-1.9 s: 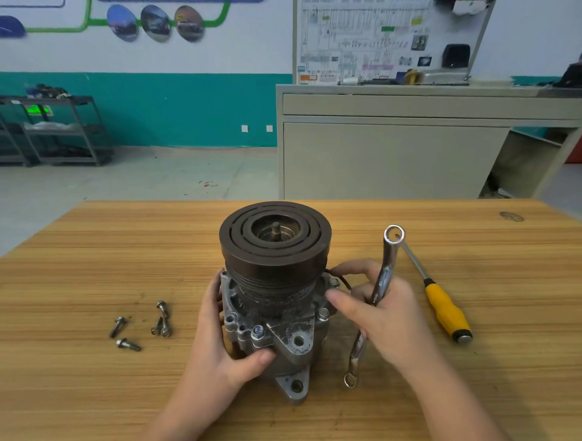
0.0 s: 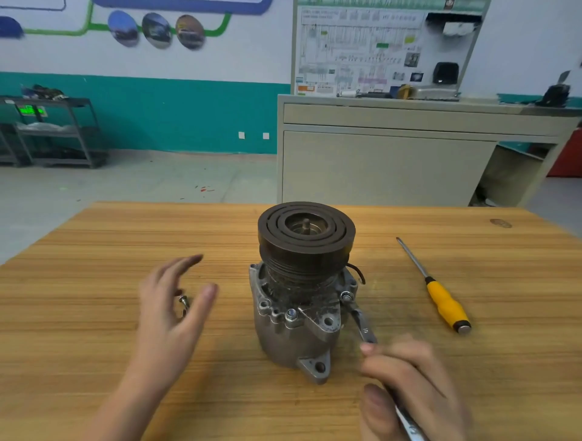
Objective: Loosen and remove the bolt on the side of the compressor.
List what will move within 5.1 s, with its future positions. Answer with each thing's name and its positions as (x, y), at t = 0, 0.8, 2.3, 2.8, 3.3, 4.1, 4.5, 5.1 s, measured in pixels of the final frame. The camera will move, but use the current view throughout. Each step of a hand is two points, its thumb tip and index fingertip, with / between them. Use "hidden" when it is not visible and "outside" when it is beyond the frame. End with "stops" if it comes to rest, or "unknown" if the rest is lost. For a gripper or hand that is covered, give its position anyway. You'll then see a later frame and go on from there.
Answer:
chrome offset ring wrench: (382, 373) (424, 284) (463, 296) (433, 330) (404, 363) (392, 246) (470, 324) (418, 264)
short steel flange bolt: (346, 296) (349, 298) (353, 295) (353, 295) (352, 294) (350, 287) (359, 292) (349, 293)
left hand: (216, 283)/(204, 250) (310, 338)/(252, 249) (311, 349)/(258, 260) (311, 345)/(259, 260) (309, 341)/(260, 260) (311, 343)/(264, 258) stops
right hand: (353, 342)/(338, 349) (409, 249)/(391, 259) (434, 251)/(422, 267) unknown

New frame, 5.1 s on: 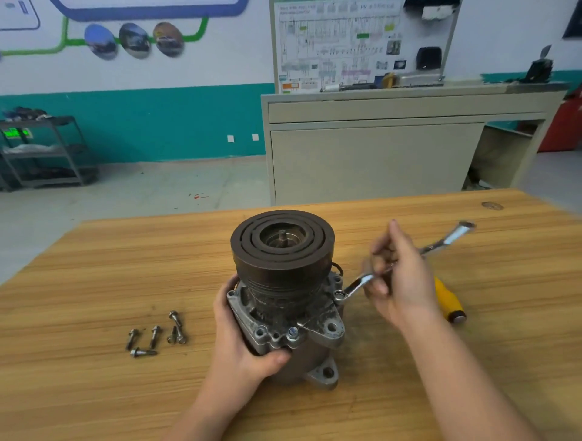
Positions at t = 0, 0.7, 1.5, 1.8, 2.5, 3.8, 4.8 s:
chrome offset ring wrench: (405, 260) (459, 352) (450, 286) (448, 360) (444, 274) (473, 324) (374, 402)
left hand: (299, 355)/(246, 271) (295, 356)/(242, 273) (282, 349)/(239, 268) (287, 358)/(241, 270) stops
right hand: (387, 225)/(373, 246) (380, 286)/(364, 300) (421, 240)/(408, 260) (384, 293)/(395, 295) (403, 241)/(397, 237) (435, 297)/(439, 291) (340, 336)/(324, 323)

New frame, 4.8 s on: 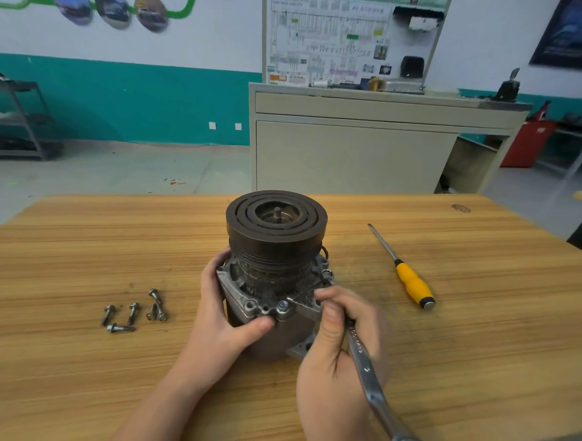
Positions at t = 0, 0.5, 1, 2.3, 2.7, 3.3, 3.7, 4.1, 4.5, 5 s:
chrome offset ring wrench: (361, 359) (392, 257) (385, 219) (384, 213) (442, 315) (343, 224) (433, 271) (434, 302) (431, 311) (422, 228)
right hand: (333, 301)/(317, 291) (386, 242)/(383, 245) (384, 208)/(379, 214) (386, 201)/(375, 210) (398, 283)/(390, 274) (340, 208)/(335, 215) (398, 245)/(417, 262) (402, 262)/(412, 278) (429, 278)/(398, 280) (407, 209)/(397, 217)

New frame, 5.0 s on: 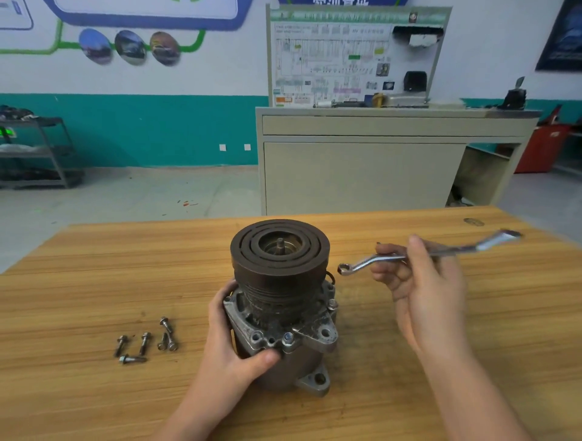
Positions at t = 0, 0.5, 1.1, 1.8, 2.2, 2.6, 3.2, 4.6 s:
chrome offset ring wrench: (429, 254) (426, 386) (386, 250) (359, 299) (360, 304) (365, 311) (370, 314) (373, 330)
left hand: (283, 358)/(240, 277) (284, 357)/(238, 279) (291, 355)/(225, 270) (279, 348)/(220, 266) (277, 356)/(226, 268) stops
right hand: (413, 234)/(403, 242) (383, 334)/(379, 334) (382, 232)/(379, 235) (322, 316)/(324, 297) (321, 316)/(330, 303) (333, 311)/(321, 300) (333, 311)/(330, 300) (327, 315)/(328, 302)

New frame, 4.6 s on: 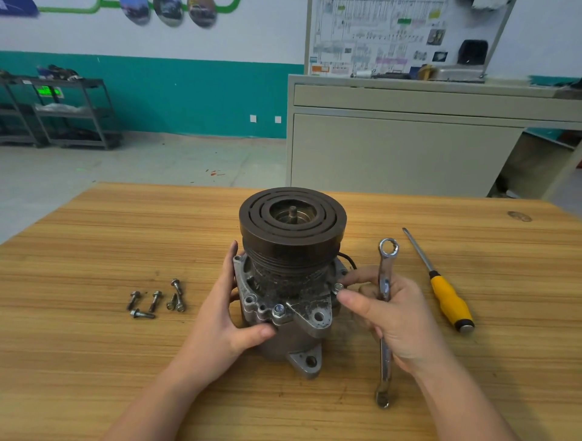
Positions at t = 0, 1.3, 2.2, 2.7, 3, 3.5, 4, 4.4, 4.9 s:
chrome offset ring wrench: (385, 320) (386, 323) (383, 320) (384, 324) (384, 325) (384, 327) (384, 333) stops

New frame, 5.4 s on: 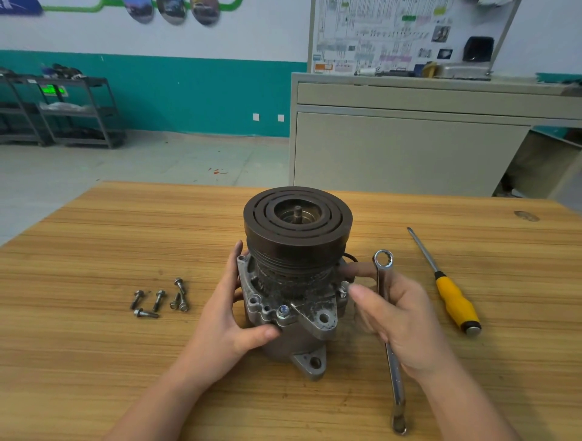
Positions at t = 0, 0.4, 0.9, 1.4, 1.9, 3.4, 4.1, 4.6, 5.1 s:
chrome offset ring wrench: (389, 339) (387, 337) (393, 343) (403, 337) (400, 339) (407, 327) (452, 304) (481, 289) (431, 312)
short steel flange bolt: (345, 287) (345, 286) (346, 289) (349, 281) (348, 284) (110, 363) stops
left hand: (280, 337)/(242, 236) (282, 339)/(244, 236) (235, 289)/(215, 237) (291, 305)/(252, 252) (291, 307)/(253, 255) (243, 326)/(268, 339) (250, 218)/(290, 225) (250, 273)/(227, 232) (282, 302)/(252, 245)
right hand: (345, 293)/(336, 278) (338, 303)/(343, 289) (329, 299)/(339, 279) (336, 287)/(341, 275) (332, 294)/(332, 277) (508, 251)/(438, 286) unknown

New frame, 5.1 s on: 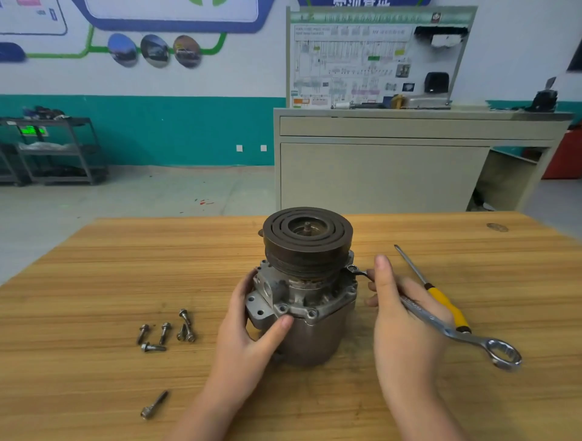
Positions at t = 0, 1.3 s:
chrome offset ring wrench: (425, 315) (447, 291)
right hand: (390, 261)/(367, 282) (395, 246)/(381, 271)

